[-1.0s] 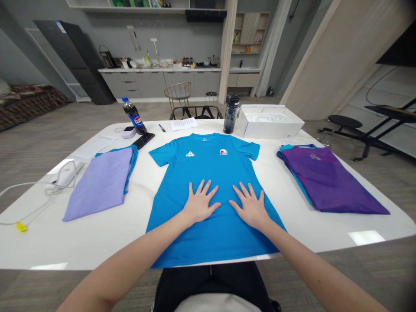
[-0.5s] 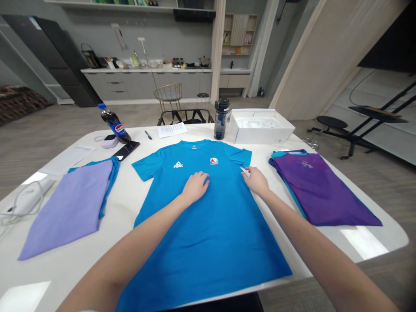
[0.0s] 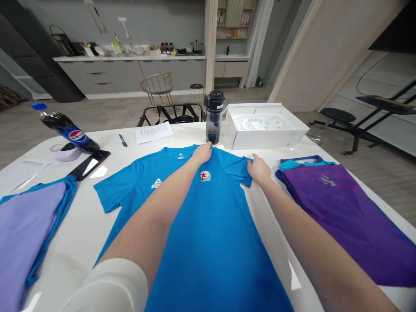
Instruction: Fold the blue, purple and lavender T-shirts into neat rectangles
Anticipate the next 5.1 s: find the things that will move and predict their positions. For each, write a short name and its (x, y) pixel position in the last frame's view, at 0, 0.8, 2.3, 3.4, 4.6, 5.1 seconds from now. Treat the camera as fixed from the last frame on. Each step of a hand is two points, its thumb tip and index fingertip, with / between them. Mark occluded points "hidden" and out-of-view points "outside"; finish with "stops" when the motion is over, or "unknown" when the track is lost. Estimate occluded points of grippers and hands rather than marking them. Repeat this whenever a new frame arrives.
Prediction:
blue T-shirt: (203, 221) (176, 230) (162, 240) (145, 296) hidden hidden
left hand: (211, 149)/(212, 146) (189, 141)/(194, 147) (177, 178)/(176, 167) (194, 257)/(199, 246) outside outside
right hand: (250, 160)/(253, 156) (176, 137)/(180, 148) (188, 175)/(191, 164) (209, 226)/(209, 221) outside outside

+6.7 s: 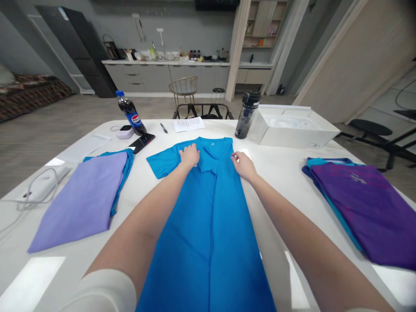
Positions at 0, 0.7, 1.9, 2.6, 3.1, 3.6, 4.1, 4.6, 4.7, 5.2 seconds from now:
blue T-shirt: (207, 212) (206, 205) (210, 201) (211, 206) (218, 205) (217, 213) (216, 216) (219, 235) (218, 236) (223, 237)
left hand: (199, 150)/(197, 147) (188, 146)/(188, 144) (220, 133)/(217, 138) (195, 142)/(194, 143) (204, 142)/(204, 140) (211, 170)/(212, 162) (208, 187)/(207, 178) (176, 252)/(169, 248) (166, 261)/(163, 261) outside
right hand: (233, 157)/(231, 156) (226, 141)/(226, 141) unknown

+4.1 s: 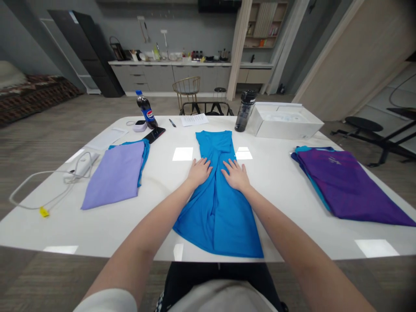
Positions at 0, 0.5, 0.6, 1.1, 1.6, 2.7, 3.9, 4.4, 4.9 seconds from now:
blue T-shirt: (218, 191) (221, 200) (221, 200) (224, 194) (223, 189) (223, 190) (224, 193) (224, 172) (219, 158)
left hand: (212, 168)/(211, 162) (189, 210)/(184, 209) (183, 214)/(180, 216) (240, 251)/(241, 249) (203, 209)/(204, 207) (208, 212)/(211, 210) (206, 256)/(218, 254) (211, 194)/(216, 191) (208, 140)/(212, 139)
right hand: (223, 170)/(224, 162) (210, 186)/(205, 182) (207, 188)/(204, 187) (229, 183)/(224, 183) (230, 214)/(239, 214) (239, 241)/(245, 251) (264, 251)/(254, 250) (259, 191)/(255, 192) (228, 139)/(232, 141)

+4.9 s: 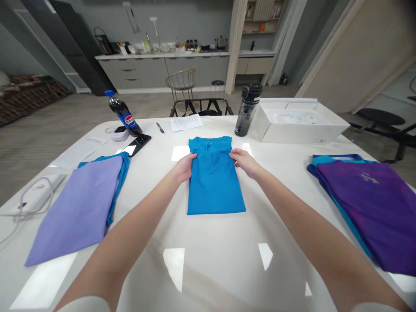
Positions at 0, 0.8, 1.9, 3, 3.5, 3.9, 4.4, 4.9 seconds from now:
blue T-shirt: (214, 178) (214, 165) (211, 163) (213, 168) (213, 185) (216, 206) (218, 228) (216, 222)
left hand: (200, 153)/(205, 152) (193, 135)/(192, 136) (213, 179)/(209, 166) (191, 197)/(190, 197) (190, 221)/(188, 224) (184, 248)/(183, 250) (188, 232)/(182, 221) (194, 180)/(188, 176)
right hand: (226, 153)/(231, 154) (229, 135)/(229, 137) (219, 176)/(221, 165) (240, 195)/(240, 197) (244, 217)/(249, 220) (252, 247)/(257, 253) (245, 225)/(251, 215) (232, 182)/(239, 180)

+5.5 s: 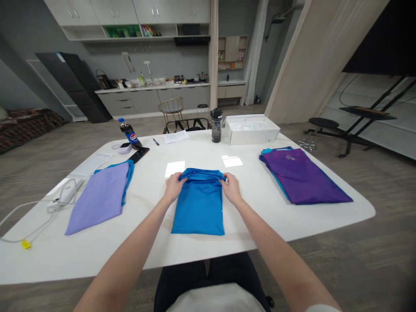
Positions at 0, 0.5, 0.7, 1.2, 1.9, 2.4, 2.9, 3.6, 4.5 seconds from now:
blue T-shirt: (200, 202) (252, 218) (302, 217) (306, 173) (306, 180) stops
lavender T-shirt: (99, 197) (99, 197) (99, 197) (99, 197) (99, 197) (107, 197) (105, 198) (150, 186) (217, 190)
left hand: (186, 178)/(185, 177) (240, 188)/(237, 191) (286, 188)/(281, 193) (277, 150)/(270, 144) (180, 184)/(183, 181) (105, 188)/(100, 184) (98, 182)/(102, 182) (146, 185)/(137, 183) (219, 170)/(219, 171)
right hand: (222, 180)/(221, 178) (303, 203)/(299, 201) (373, 199)/(366, 196) (319, 144)/(328, 139) (197, 181)/(196, 182) (128, 205)/(127, 207) (137, 203)/(137, 203) (181, 189)/(186, 191) (220, 237)/(224, 236)

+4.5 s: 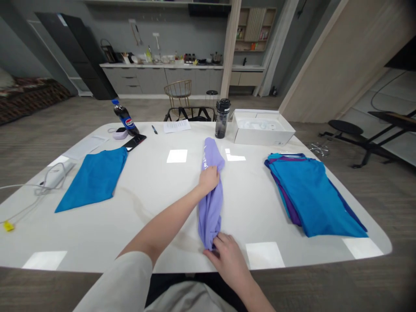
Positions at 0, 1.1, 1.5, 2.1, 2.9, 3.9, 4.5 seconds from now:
lavender T-shirt: (211, 192) (195, 195) (192, 192) (190, 193) (194, 197) (205, 189) (204, 187)
left hand: (217, 171)/(217, 173) (198, 170)/(197, 165) (159, 156)/(161, 155) (170, 166)/(169, 161) (167, 160)/(166, 154) (174, 157)/(179, 153) (168, 144)/(169, 139)
right hand: (206, 250)/(211, 250) (194, 230)/(199, 224) (193, 231)/(197, 226) (193, 228)/(197, 224) (182, 159)/(185, 160) (213, 156)/(214, 152) (214, 146)/(216, 142)

